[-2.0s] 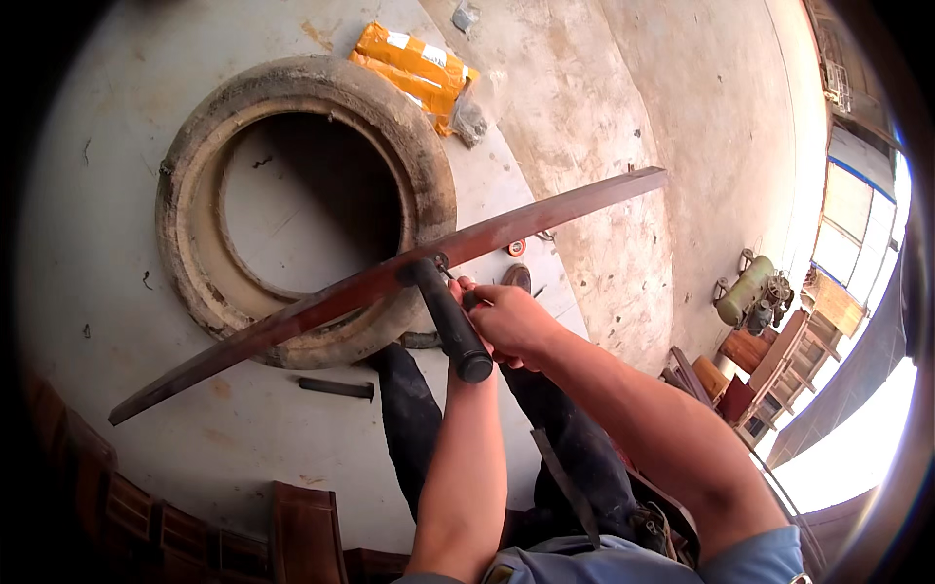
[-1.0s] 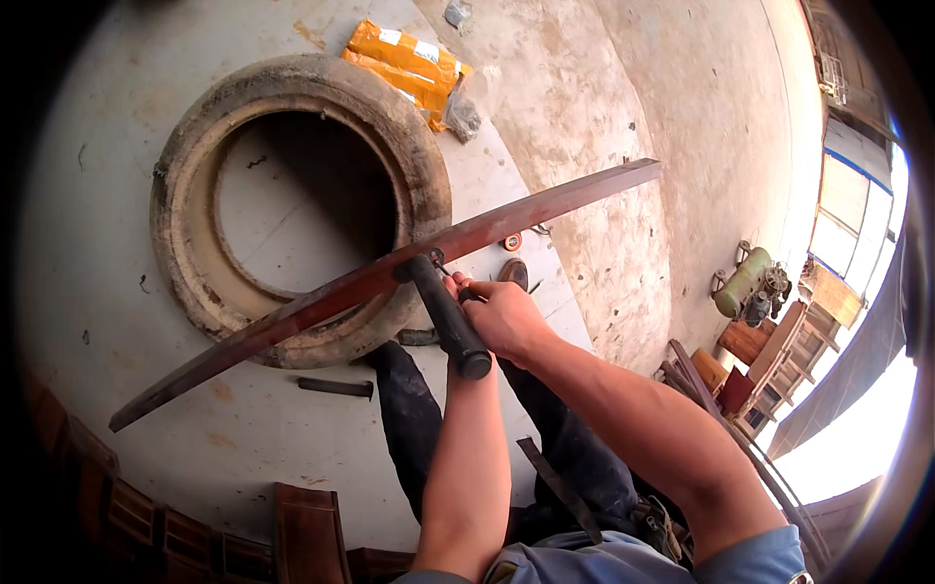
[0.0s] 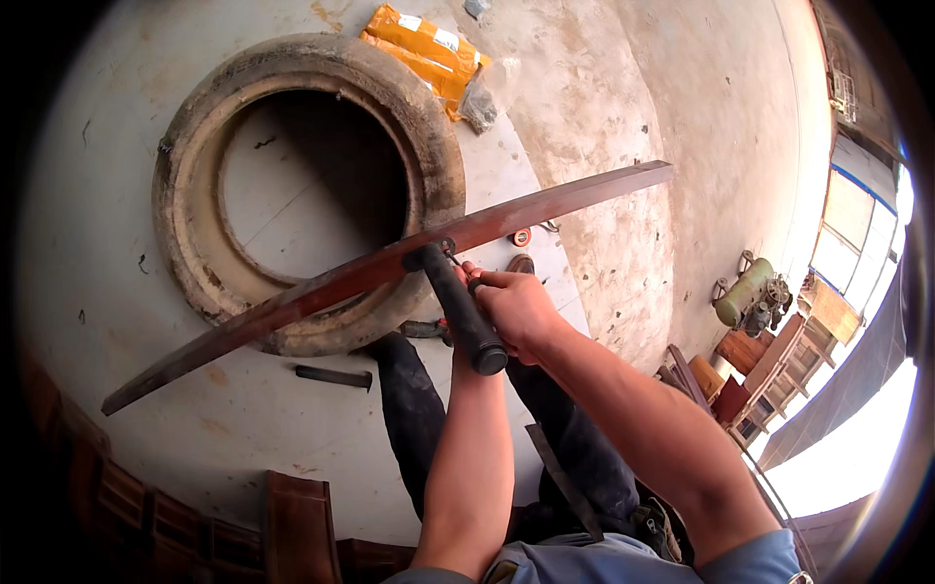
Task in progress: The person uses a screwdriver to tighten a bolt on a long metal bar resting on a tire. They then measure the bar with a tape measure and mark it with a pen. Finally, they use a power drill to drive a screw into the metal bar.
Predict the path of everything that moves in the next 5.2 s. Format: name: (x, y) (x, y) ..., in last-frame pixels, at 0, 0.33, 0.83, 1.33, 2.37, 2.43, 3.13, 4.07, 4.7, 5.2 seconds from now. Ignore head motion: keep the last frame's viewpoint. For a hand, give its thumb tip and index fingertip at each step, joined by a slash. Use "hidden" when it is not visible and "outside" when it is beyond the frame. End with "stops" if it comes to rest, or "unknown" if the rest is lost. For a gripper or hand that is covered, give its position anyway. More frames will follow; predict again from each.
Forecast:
red and black screwdriver: (475, 285) (478, 294) (477, 292) (469, 282) (476, 288) (474, 288) (476, 294) (558, 352) (580, 319) (571, 317)
left hand: (455, 272)/(466, 262) (455, 268)/(465, 268) (457, 270)/(465, 268) (454, 263)/(462, 265) (455, 269)/(464, 262) (456, 270)/(466, 260) (457, 268)/(465, 261) (484, 302)/(473, 274) (439, 238)/(430, 240) (470, 266)/(469, 267)
right hand: (480, 292)/(466, 283) (486, 291)/(471, 288) (486, 293)/(475, 288) (481, 299)/(474, 296) (482, 298)/(469, 290) (480, 297)/(470, 289) (485, 295)/(474, 286) (570, 365)/(562, 355) (595, 331)/(577, 320) (586, 333)/(572, 318)

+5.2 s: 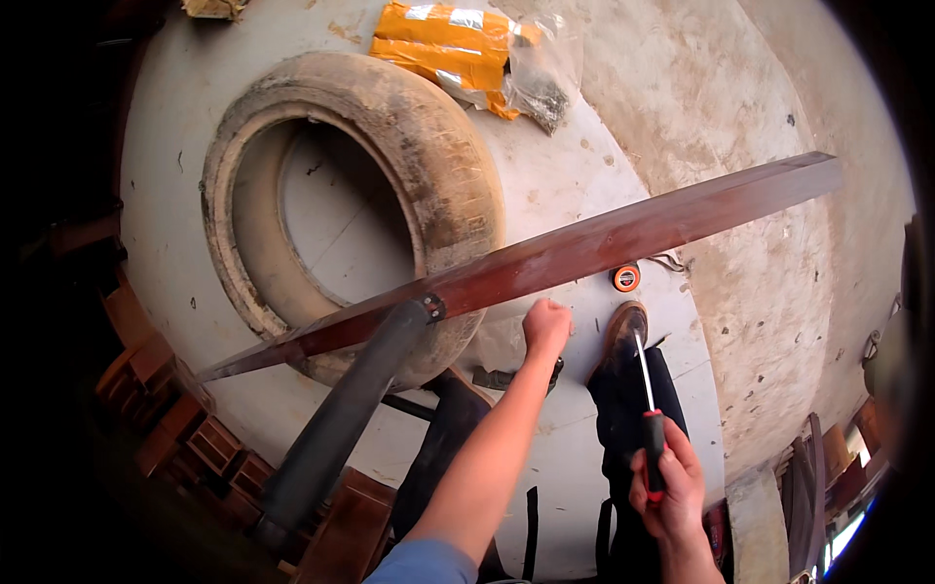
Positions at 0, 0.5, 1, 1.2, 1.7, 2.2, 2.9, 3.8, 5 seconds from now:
red and black screwdriver: (653, 419) (536, 492) (467, 481) (448, 480) (437, 473) (454, 445) (453, 417) (439, 412) (429, 407)
small screw: hidden (488, 408) (407, 397) (392, 393) (413, 376) (434, 346) (438, 319) hidden hidden
left hand: (559, 312)/(559, 312) (473, 407)/(474, 405) (400, 399)/(405, 397) (385, 394)/(390, 395) (405, 370)/(411, 375) (428, 341)/(438, 348) (438, 320)/(447, 325) (442, 317)/(447, 321) (434, 319)/(440, 322)
right hand: (662, 453)/(658, 418) (543, 532)/(554, 501) (476, 523)/(490, 491) (454, 522)/(471, 491) (444, 516)/(457, 484) (458, 485)/(464, 465) (445, 456)/(451, 435) (430, 445)/(404, 450) (377, 466)/(424, 435)

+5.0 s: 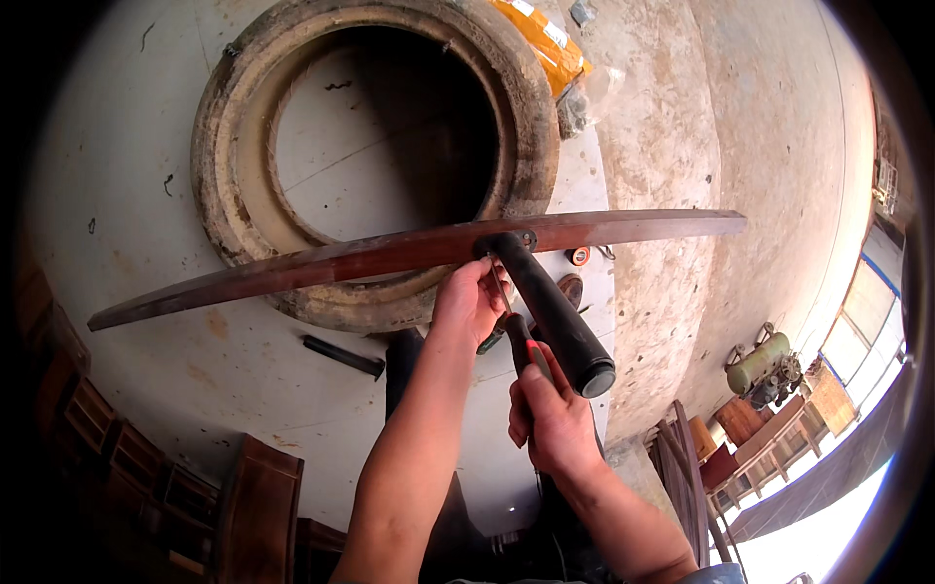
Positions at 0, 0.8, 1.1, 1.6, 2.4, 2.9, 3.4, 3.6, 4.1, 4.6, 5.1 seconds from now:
red and black screwdriver: (516, 324) (514, 317) (518, 320) (520, 319) (529, 320) (525, 322) (521, 309) (515, 301) (521, 319) (530, 315) (527, 313)
left hand: (488, 256)/(498, 258) (501, 263)/(507, 257) (504, 270)/(510, 259) (512, 271)/(515, 256) (517, 276)/(524, 259) (511, 274)/(517, 271) (520, 274)/(528, 275) (512, 265)/(518, 269) (514, 270)/(525, 279) (517, 266)/(529, 273) (524, 269)/(534, 277)
right hand: (526, 369)/(526, 345) (515, 408)/(539, 357) (523, 392)/(547, 373) (516, 390)/(542, 349) (538, 373)/(543, 360) (515, 367)/(535, 358) (518, 341)/(531, 360) (505, 329)/(520, 358) (490, 348)/(513, 363) (514, 339)/(532, 357) (516, 336)/(522, 349)

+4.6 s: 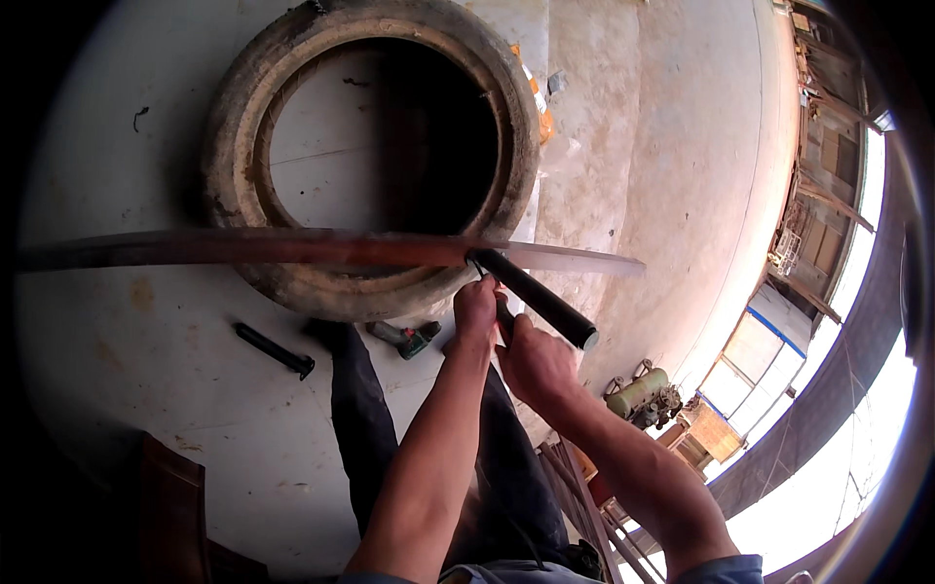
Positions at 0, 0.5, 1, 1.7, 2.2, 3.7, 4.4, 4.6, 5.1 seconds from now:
left hand: (491, 277)/(499, 284) (495, 280)/(502, 287) (490, 273)/(501, 282) (489, 271)/(498, 280) (491, 275)/(498, 283) (498, 273)/(505, 283) (489, 275)/(494, 288) (489, 277)/(494, 288) (461, 291)/(465, 305)
right hand: (501, 328)/(509, 344) (508, 324)/(505, 336) (511, 305)/(503, 323) (502, 321)/(506, 333) (504, 322)/(508, 333) (511, 317)/(512, 332) (499, 341)/(511, 335) (492, 338)/(504, 332) (506, 300)/(499, 327)

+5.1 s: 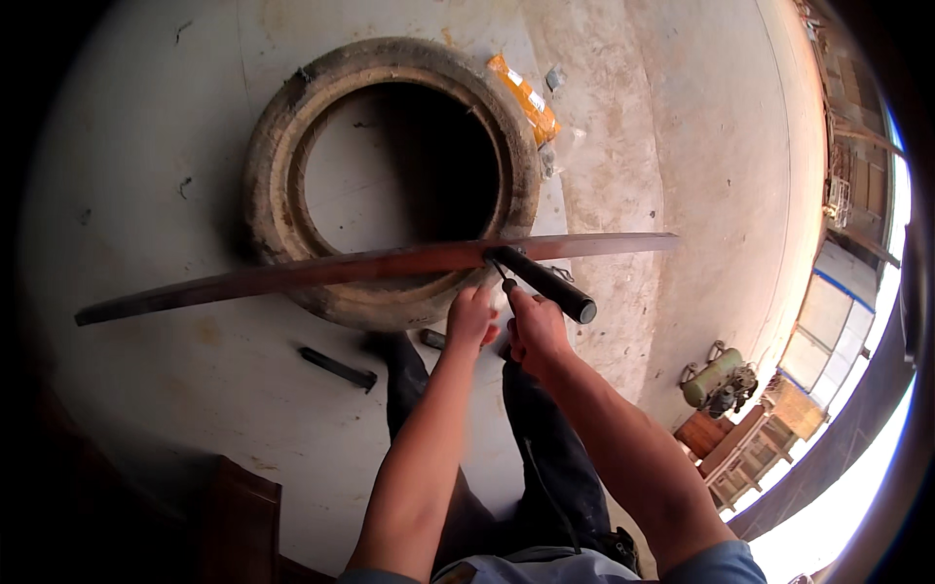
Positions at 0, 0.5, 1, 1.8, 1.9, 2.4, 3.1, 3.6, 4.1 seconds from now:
red and black screwdriver: (510, 288) (519, 377) (520, 441) (563, 446) (538, 451) (445, 376) (473, 320) (468, 313) (478, 303)
left hand: (483, 288)/(491, 301) (346, 440)/(348, 441) (301, 528)/(305, 533) (478, 299)/(463, 267) (508, 322)/(491, 295) (446, 346)/(433, 358) (476, 301)/(472, 308) (477, 295)/(472, 299) (488, 282)/(485, 293)
right hand: (514, 288)/(512, 313) (533, 391)/(524, 411) (533, 458)/(519, 458) (556, 471)/(548, 457) (534, 477)/(524, 464) (465, 419)/(453, 410) (469, 340)/(480, 341) (467, 328)/(480, 328) (485, 308)/(488, 313)

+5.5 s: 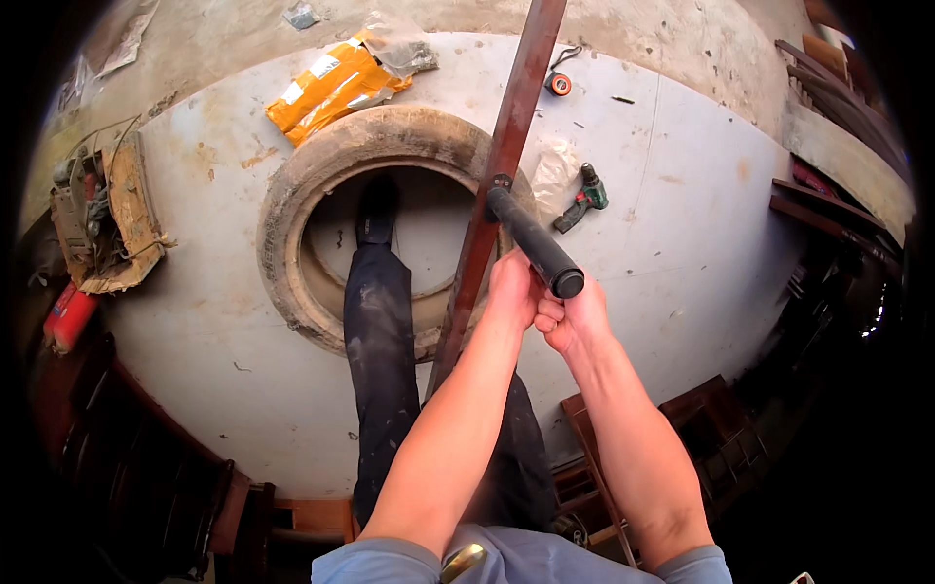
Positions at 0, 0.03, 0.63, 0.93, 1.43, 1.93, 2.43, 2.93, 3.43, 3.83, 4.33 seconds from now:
red and black screwdriver: hidden hidden (548, 285) (537, 281) (537, 278) (532, 267) (528, 269) (541, 279) (532, 267) (538, 270) (540, 282)
right hand: (555, 268)/(551, 278) (556, 267)/(551, 278) (552, 271)/(545, 279) (535, 299)/(550, 287) (546, 267)/(535, 288) (535, 274)/(540, 274) (521, 296)/(539, 274) (553, 276)/(544, 291) (539, 278)/(539, 281) (533, 279)/(538, 289) (538, 271)/(535, 278)

